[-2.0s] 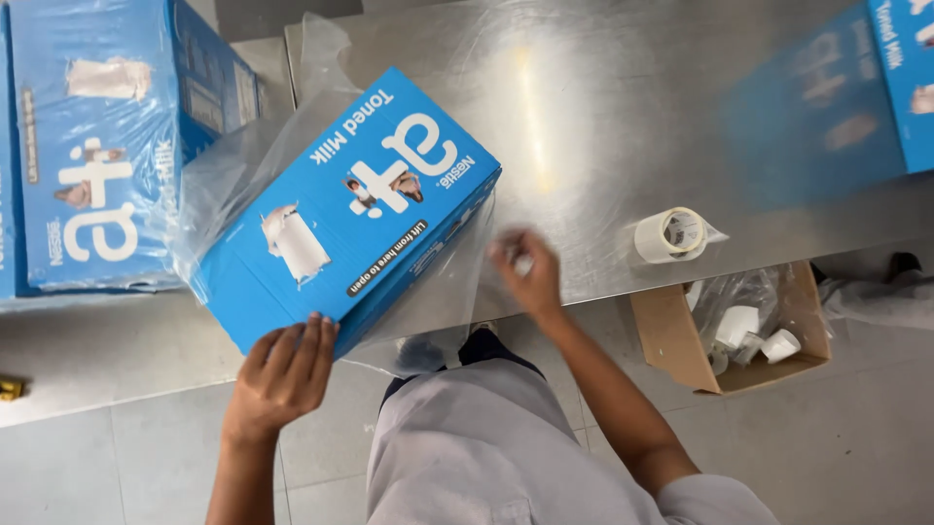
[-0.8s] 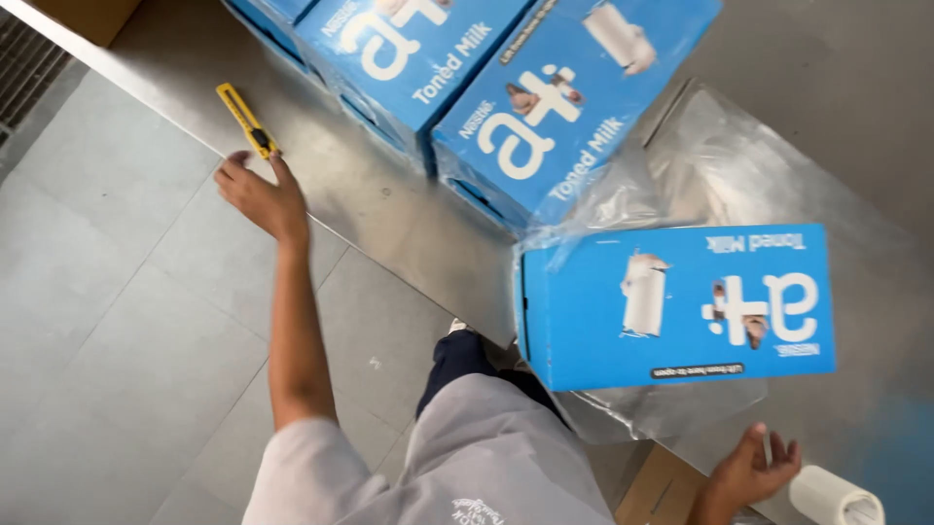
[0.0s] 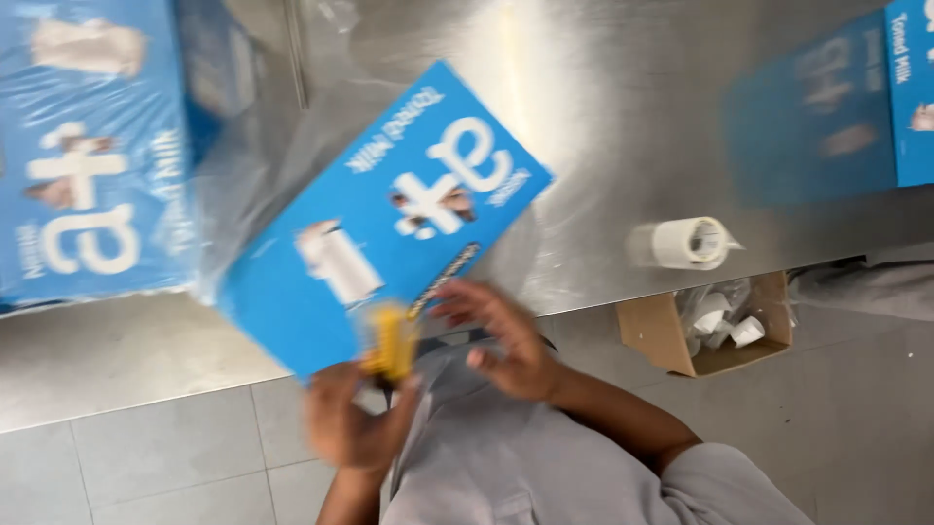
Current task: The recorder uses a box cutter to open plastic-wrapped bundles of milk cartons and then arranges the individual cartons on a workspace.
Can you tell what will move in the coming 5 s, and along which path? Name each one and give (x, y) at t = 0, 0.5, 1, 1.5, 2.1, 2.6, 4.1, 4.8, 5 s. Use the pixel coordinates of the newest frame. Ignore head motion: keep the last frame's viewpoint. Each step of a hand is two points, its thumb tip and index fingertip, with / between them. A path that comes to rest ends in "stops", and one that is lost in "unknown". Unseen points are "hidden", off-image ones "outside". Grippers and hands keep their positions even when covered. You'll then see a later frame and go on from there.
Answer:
blue cardboard milk case: (387, 226) (387, 226) (450, 150) (456, 150) (458, 151) (454, 160) (469, 166) (476, 171) (479, 172)
yellow box cutter: (388, 347) (542, 210) (488, 228) (473, 233) (457, 228) (457, 226) (463, 232) (462, 234) (452, 222)
left hand: (395, 367)/(351, 360) (578, 253)/(574, 209) (552, 139)/(556, 117) (557, 149)/(558, 132) (560, 165)/(557, 134) (556, 169)/(548, 140) (561, 179)/(552, 150) stops
right hand: (474, 347)/(461, 284) (597, 223)/(579, 209) (577, 217)/(588, 196) (565, 221)/(580, 198) (545, 217)/(562, 205) (554, 219)/(561, 208) (556, 225)/(572, 215) (556, 228)/(558, 221) (556, 207)/(550, 218)

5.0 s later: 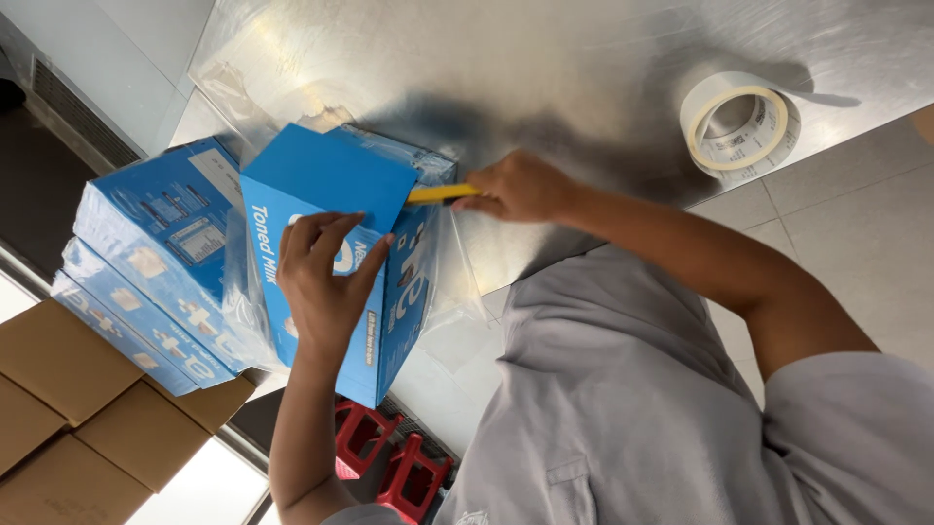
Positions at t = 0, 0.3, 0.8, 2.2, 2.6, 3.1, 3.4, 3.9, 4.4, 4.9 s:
blue cardboard milk case: (343, 255) (336, 255) (328, 256) (242, 288) (264, 270) (267, 264) (267, 264) (267, 264) (289, 262) (290, 275)
clear plastic wrap: (299, 102) (299, 102) (299, 102) (299, 102) (299, 102) (388, 163) (380, 169) (231, 263) stops
yellow box cutter: (448, 193) (452, 169) (477, 112) (468, 119) (433, 124) (459, 120) (435, 159) (449, 183) (461, 156) (461, 169)
left hand: (387, 240)/(359, 223) (380, 237)/(363, 233) outside/(4, 207) (324, 219)/(282, 230) (410, 229)/(363, 234) (430, 175)/(421, 154) (470, 166)/(450, 166) (456, 252)/(438, 236) (361, 265)/(311, 266) (403, 278)/(375, 297)
right hand: (461, 203)/(480, 196) (460, 194)/(488, 185) (478, 130)/(496, 163) (475, 153)/(472, 157) (435, 158)/(450, 166) (458, 146)/(471, 156) (435, 175)/(457, 171) (452, 205)/(467, 180) (463, 171)/(489, 160) (465, 192)/(484, 173)

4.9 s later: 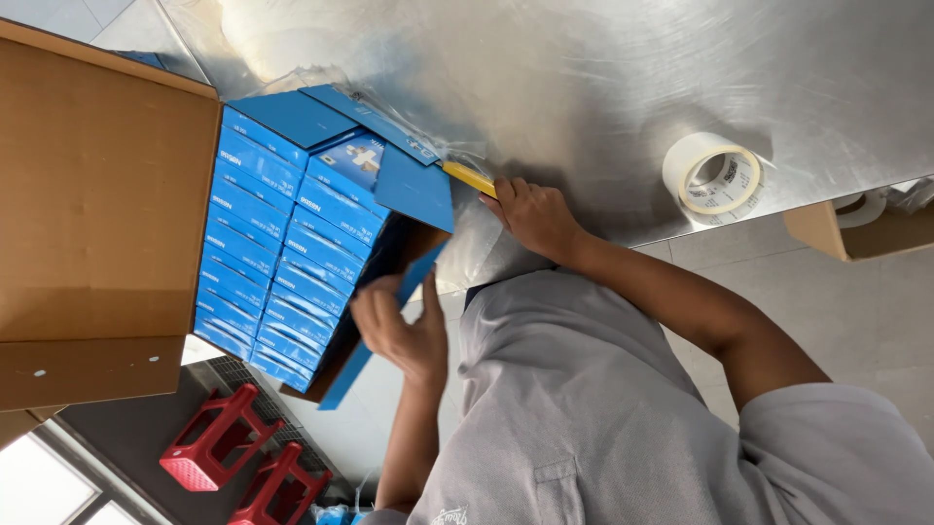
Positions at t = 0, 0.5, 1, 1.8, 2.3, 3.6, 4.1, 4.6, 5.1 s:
blue cardboard milk case: (306, 245) (277, 260) (300, 276) (285, 249) (285, 249) (148, 140) (99, 172) stops
yellow box cutter: (474, 181) (557, 157) (502, 197) (335, 387) (181, 348) (240, 281) stops
white label roll: (714, 175) (714, 175) (714, 175) (714, 175) (714, 175) (714, 175) (714, 175) (735, 45) outside
left hand: (432, 269)/(403, 283) (497, 291)/(495, 279) (524, 289)/(521, 277) (327, 393)/(325, 377) (183, 332)/(177, 344) (175, 263)/(169, 233) (189, 303)/(149, 335) (427, 298)/(438, 275) (393, 297)/(395, 295)
right hand: (483, 202)/(503, 188) (561, 185)/(565, 198) (516, 230)/(487, 215) (340, 404)/(339, 372) (373, 284)/(377, 264) outside (302, 146)/(300, 90) (708, 53)/(739, 23) outside

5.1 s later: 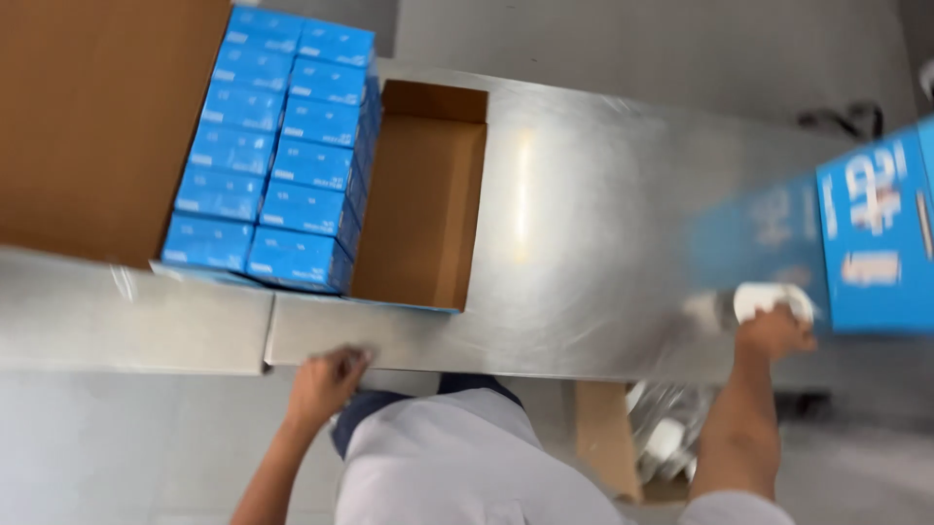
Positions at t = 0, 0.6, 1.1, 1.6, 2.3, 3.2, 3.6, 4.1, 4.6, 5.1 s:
blue cardboard milk case: (285, 175) (237, 215) (281, 213) (267, 208) (250, 187) (288, 210) (294, 205) (249, 205) (224, 202) (215, 202)
white label roll: (772, 305) (743, 323) stops
blue milk carton: (296, 258) (296, 258) (338, 269) (375, 291) (485, 187) (469, 163) stops
blue milk carton: (306, 209) (306, 209) (306, 209) (306, 209) (306, 209) (295, 251) (344, 261) (413, 283) (516, 251) (516, 251)
left hand: (367, 358)/(359, 361) (389, 362)/(362, 316) (397, 397)/(386, 351) (388, 383)/(382, 348) (375, 369)/(368, 353) (386, 351)/(381, 332) (376, 353)/(375, 339) (378, 347)/(377, 330) (384, 346)/(380, 330) (384, 328)/(381, 311)
right hand: (762, 312)/(782, 315) (446, 271)/(458, 239) (250, 302)/(233, 271) (365, 313)/(369, 265) (474, 209)/(496, 214) (292, 293)/(278, 237) (376, 287)/(389, 246) (456, 311)/(477, 273) (578, 265)/(605, 257) (532, 212)/(510, 169)

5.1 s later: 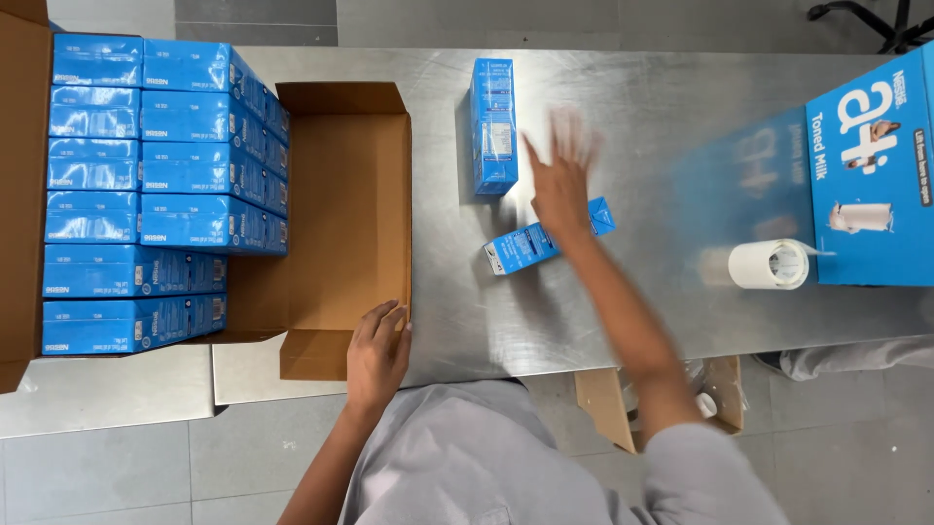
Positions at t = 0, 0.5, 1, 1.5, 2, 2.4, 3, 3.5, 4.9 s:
blue cardboard milk case: (190, 211) (208, 194) (221, 209) (209, 218) (208, 222) (206, 203) (223, 212) (266, 200) (214, 202)
blue milk carton: (547, 238) (547, 238) (547, 238) (547, 238) (550, 141) (533, 122) (524, 115) stops
blue milk carton: (204, 223) (204, 223) (204, 223) (204, 223) (204, 223) (204, 223) (204, 223) (265, 217) (583, 150)
left hand: (406, 326)/(401, 308) (406, 334)/(401, 318) (399, 329)/(393, 314) (400, 334)/(395, 318) (404, 342)/(397, 325) (405, 333)/(399, 315) (406, 335)/(399, 319) (378, 349)/(370, 333) (409, 327)/(407, 312)
right hand: (545, 175)/(519, 130) (485, 107)/(493, 98) (468, 97)/(503, 103) (545, 271)/(569, 277) (550, 162)/(554, 146) (533, 140)/(536, 126) (452, 141)/(466, 99) (321, 234)/(303, 183) (586, 174)/(596, 162)

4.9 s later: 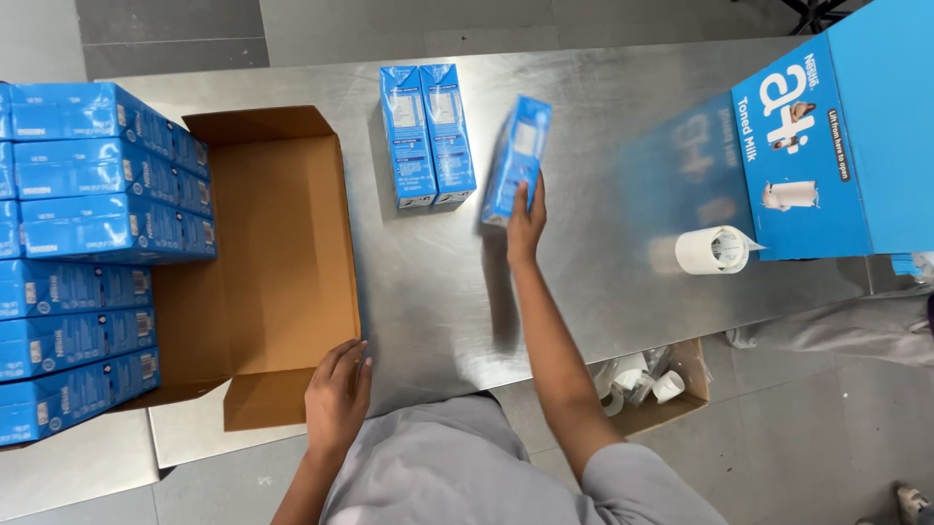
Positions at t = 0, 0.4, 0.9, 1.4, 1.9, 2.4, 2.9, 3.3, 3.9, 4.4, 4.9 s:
blue cardboard milk case: (139, 262) (130, 269) (131, 267) (164, 268) (119, 262) (121, 255) (142, 245) (137, 250) (136, 252) (180, 234) (154, 237)
blue milk carton: (517, 160) (484, 131) stops
blue milk carton: (99, 227) (99, 227) (99, 227) (144, 261) (455, 275) (520, 235) (544, 128) (526, 106) (513, 129) stops
blue milk carton: (91, 171) (91, 171) (91, 171) (91, 171) (91, 171) (91, 171) (91, 171) (91, 171) (91, 171) (161, 182) (475, 269)
left hand: (365, 359)/(361, 344) (363, 362)/(358, 346) (371, 362)/(364, 344) (345, 373)/(337, 355) (360, 354)/(355, 339) (376, 343)/(373, 326) (378, 340)/(374, 324) (374, 340)/(372, 325) (386, 345)/(383, 329) (357, 360)/(348, 342) (368, 341)/(363, 323)
right hand: (529, 181)/(539, 167) (496, 150)/(500, 130) (343, 186)/(339, 138) (252, 247)/(239, 211) (501, 276)/(512, 241) (506, 251)/(528, 244) (550, 146)/(559, 128) (532, 127)/(536, 107) (423, 135)/(433, 91) (250, 189)/(241, 142) (519, 274)/(535, 237)

